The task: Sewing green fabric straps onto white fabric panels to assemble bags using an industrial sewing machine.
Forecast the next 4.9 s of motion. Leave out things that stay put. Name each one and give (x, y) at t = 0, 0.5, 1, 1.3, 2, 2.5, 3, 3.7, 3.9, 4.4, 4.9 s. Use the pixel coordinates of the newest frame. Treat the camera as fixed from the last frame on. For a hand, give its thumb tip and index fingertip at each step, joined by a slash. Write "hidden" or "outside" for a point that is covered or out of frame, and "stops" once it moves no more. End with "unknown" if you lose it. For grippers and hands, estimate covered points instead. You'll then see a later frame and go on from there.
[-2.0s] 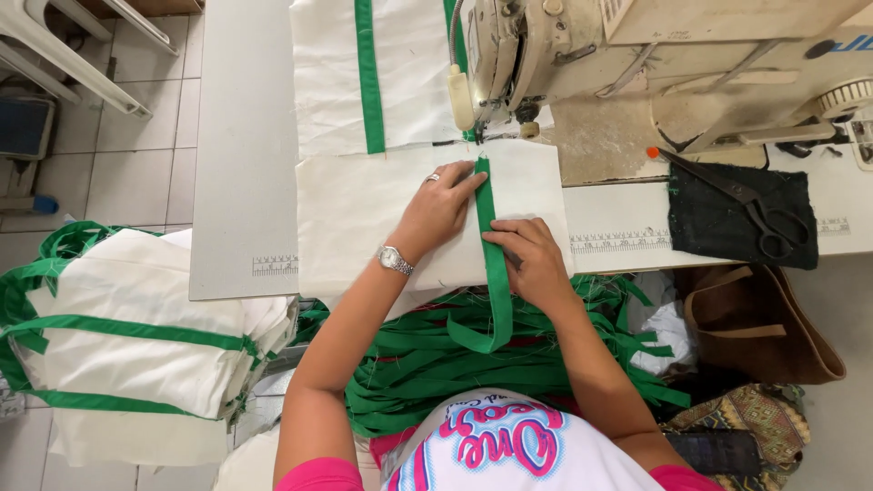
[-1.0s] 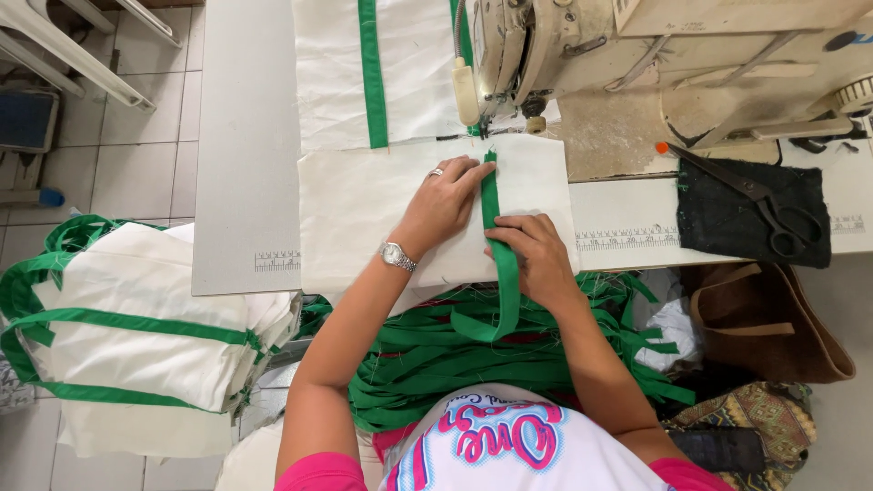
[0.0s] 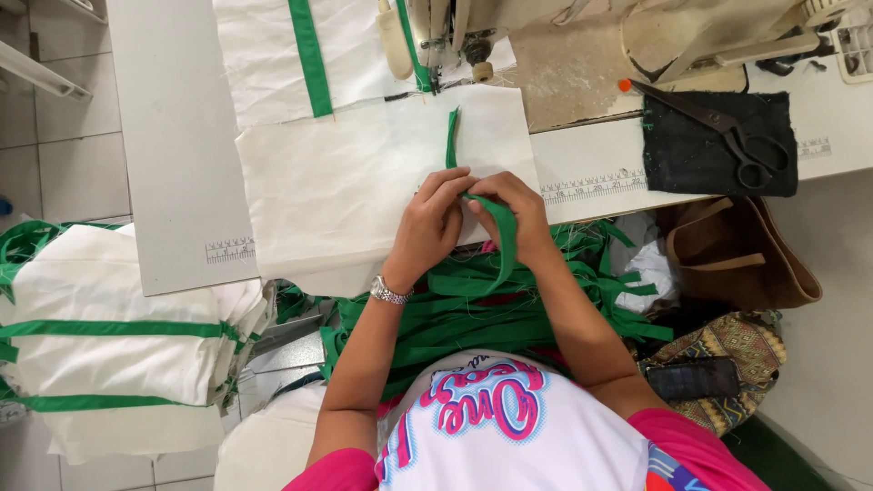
green fabric strap: (503, 218) (516, 211) (515, 209) (529, 193) (540, 188) (537, 189) (534, 189) (537, 191) (536, 194) (536, 193) (671, 243)
left hand: (457, 195)/(477, 181) (469, 198)/(469, 201) (464, 201)/(466, 201) (462, 202)/(472, 192) unknown
right hand: (470, 198)/(470, 194) (480, 190)/(474, 195) (479, 192)/(474, 194) (510, 181)/(491, 185) (519, 181)/(500, 184) (506, 183)/(497, 182) (507, 181)/(498, 181) (516, 180)/(497, 181) (499, 188)/(493, 182) (501, 185)/(494, 182) (646, 209)/(612, 207)

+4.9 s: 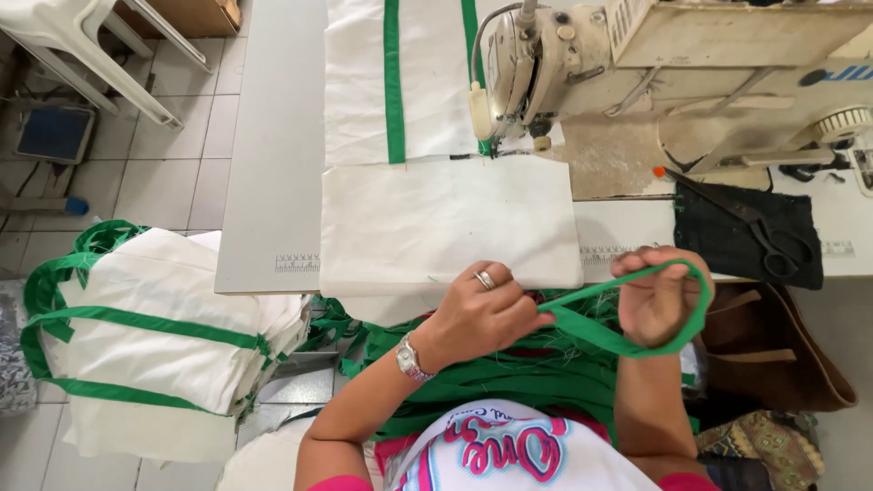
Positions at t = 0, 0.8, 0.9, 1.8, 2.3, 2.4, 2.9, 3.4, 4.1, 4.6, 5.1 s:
green fabric strap: (704, 293) (740, 308) (736, 307) (715, 308) (605, 327) (563, 336) (502, 260) (499, 252) (490, 253) (487, 252) (499, 235)
left hand: (552, 315)/(516, 317) (557, 355)/(515, 352) (552, 352)/(510, 350) (533, 346)/(494, 348) (485, 229)/(492, 211) (476, 203)/(486, 186) (442, 167)/(430, 134) (439, 170)/(442, 170) (432, 151)/(432, 161) (434, 152)/(431, 160) (496, 164)/(495, 163)
right hand: (680, 268)/(648, 264) (721, 292)/(687, 286) (715, 289)/(685, 284) (691, 286)/(662, 279) (610, 350)/(597, 345) (569, 309)/(533, 327) (505, 281)/(517, 242) (497, 268)/(497, 246) (496, 266)/(487, 266) (493, 268)/(492, 276) (507, 260)/(506, 268)

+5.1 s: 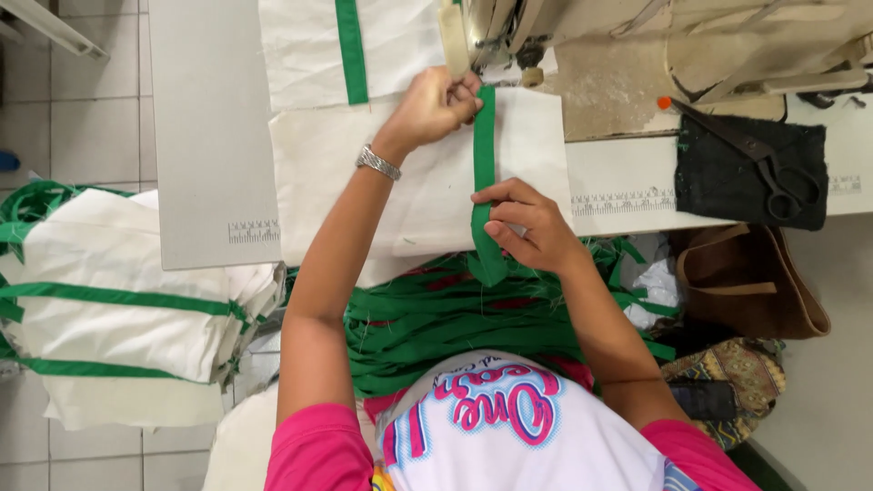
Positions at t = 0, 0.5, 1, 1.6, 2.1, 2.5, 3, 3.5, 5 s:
green fabric strap: (483, 191) (449, 197) (437, 196) (493, 199) (494, 199) (496, 201) (495, 215) stops
left hand: (477, 103)/(476, 101) (474, 110)/(476, 107) (476, 105)/(477, 101) (476, 101)/(477, 98) (475, 119)/(484, 111) (482, 135)/(470, 111) (486, 152)/(473, 128) (488, 152)/(484, 118) (488, 154)/(490, 120)
right hand: (493, 224)/(491, 230) (486, 205)/(477, 190) (461, 203)/(441, 176) (502, 185)/(483, 180) (497, 185)/(485, 179) (494, 190)/(485, 179) (500, 204)/(488, 198) (505, 195)/(480, 191) outside

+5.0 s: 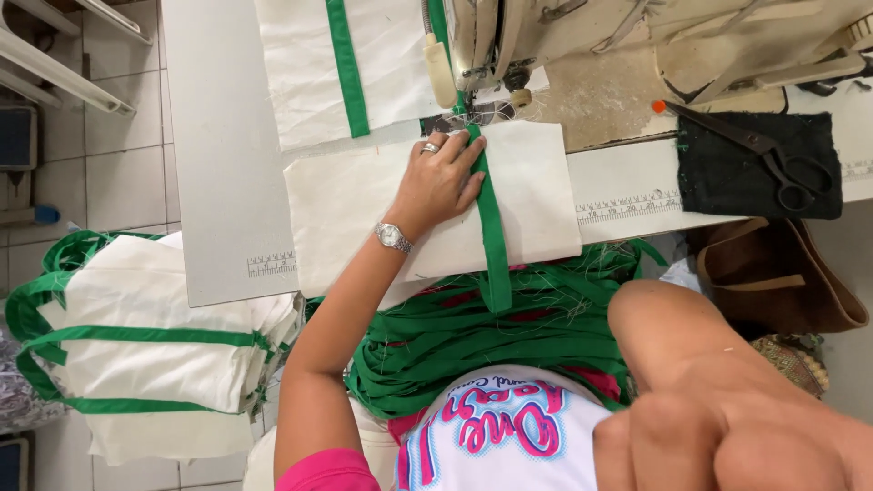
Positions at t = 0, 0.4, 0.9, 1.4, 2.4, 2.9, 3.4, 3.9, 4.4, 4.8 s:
green fabric strap: (491, 229) (491, 227) (489, 229) (490, 227) (491, 224) (489, 213) (486, 212) (474, 199) stops
plain white fabric panel: (432, 205) (431, 204) (427, 209) (430, 209) (428, 204) (427, 196) stops
white panel with green handle: (383, 61) (383, 61) (383, 61) (383, 61) (383, 61) (383, 61) (383, 61) (383, 61) (383, 61) (366, 8)
black scissors: (762, 146) (762, 146) (762, 146) (762, 146) (762, 146) (762, 146) (762, 146) (762, 146) (746, 137) (748, 115)
left hand: (484, 173)/(483, 141) (483, 173)/(484, 141) (479, 176)/(471, 151) (481, 174)/(469, 153) (481, 178)/(473, 147) (475, 162)/(466, 128) (473, 158)/(467, 123) (464, 145)/(461, 112) (448, 107)/(448, 111) (429, 88)/(440, 85)
right hand: outside (711, 423)/(690, 430) (555, 327)/(567, 329) (501, 156)/(481, 150) (493, 176)/(480, 148) (490, 159)/(473, 130) (486, 152)/(477, 139) (491, 146)/(482, 127) (721, 147)/(745, 112) (744, 135)/(749, 121)

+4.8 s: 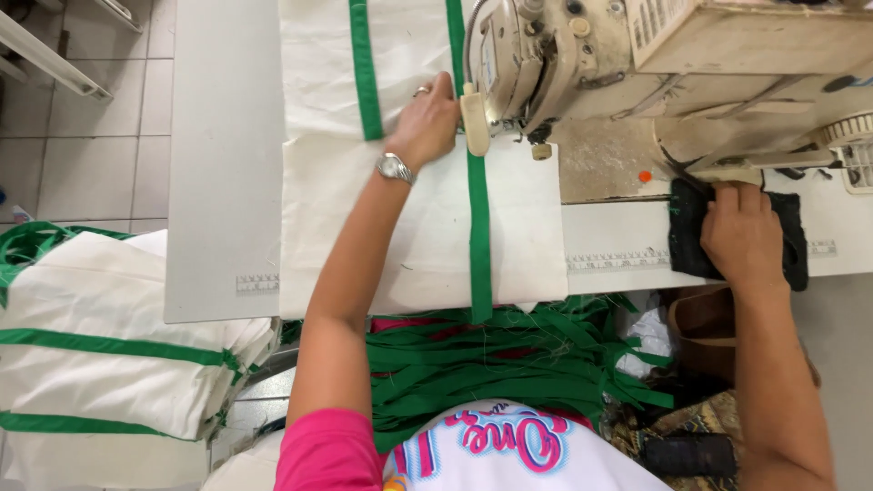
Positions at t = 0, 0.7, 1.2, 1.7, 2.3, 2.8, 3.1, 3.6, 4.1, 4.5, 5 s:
white panel with green handle: (401, 52) (401, 20) (407, 31) (405, 64) (396, 85) (369, 62) (317, 47) (121, 206) outside (85, 368) (83, 366)
black scissors: (723, 188) (573, 136) (578, 137) (589, 142) (585, 136) (628, 171) (690, 205) (704, 232) (666, 201) (701, 195) (704, 211)
left hand: (438, 125)/(448, 124) (459, 121)/(459, 121) (459, 129)/(459, 120) (454, 124)/(461, 117) (463, 117)/(465, 105) (447, 116)/(430, 66) (342, 82)/(357, 68) unknown
right hand: (719, 205)/(723, 194) (518, 128)/(551, 149) (553, 114)/(566, 133) (606, 184)/(600, 191) (557, 123)/(537, 124) (565, 158)/(568, 150) (668, 199)/(684, 201) (693, 233)/(691, 244) (662, 210)/(658, 217) (694, 201)/(709, 213) (676, 208)/(662, 190)

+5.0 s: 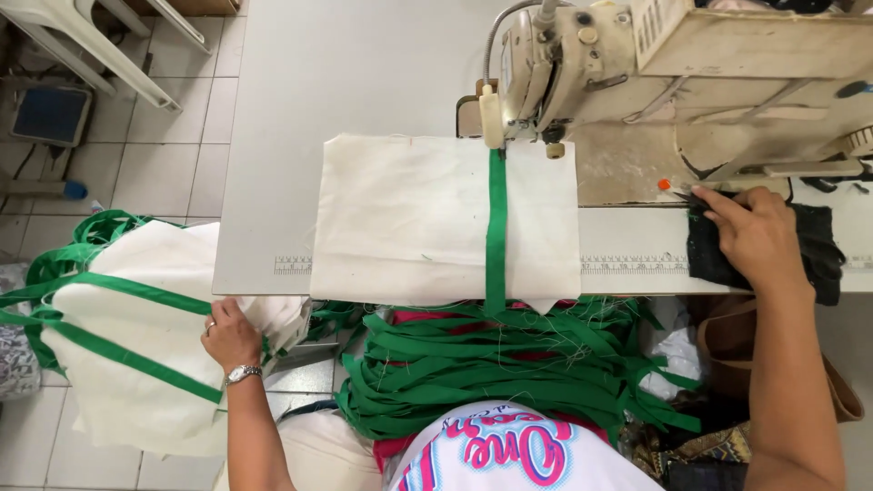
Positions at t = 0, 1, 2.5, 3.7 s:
left hand: (232, 320)/(226, 302) (288, 316)/(256, 307) (394, 234)/(379, 209) (390, 237)/(379, 221)
right hand: (715, 209)/(699, 189) (689, 215)/(709, 192) (707, 199)/(718, 191) (714, 198)/(721, 193)

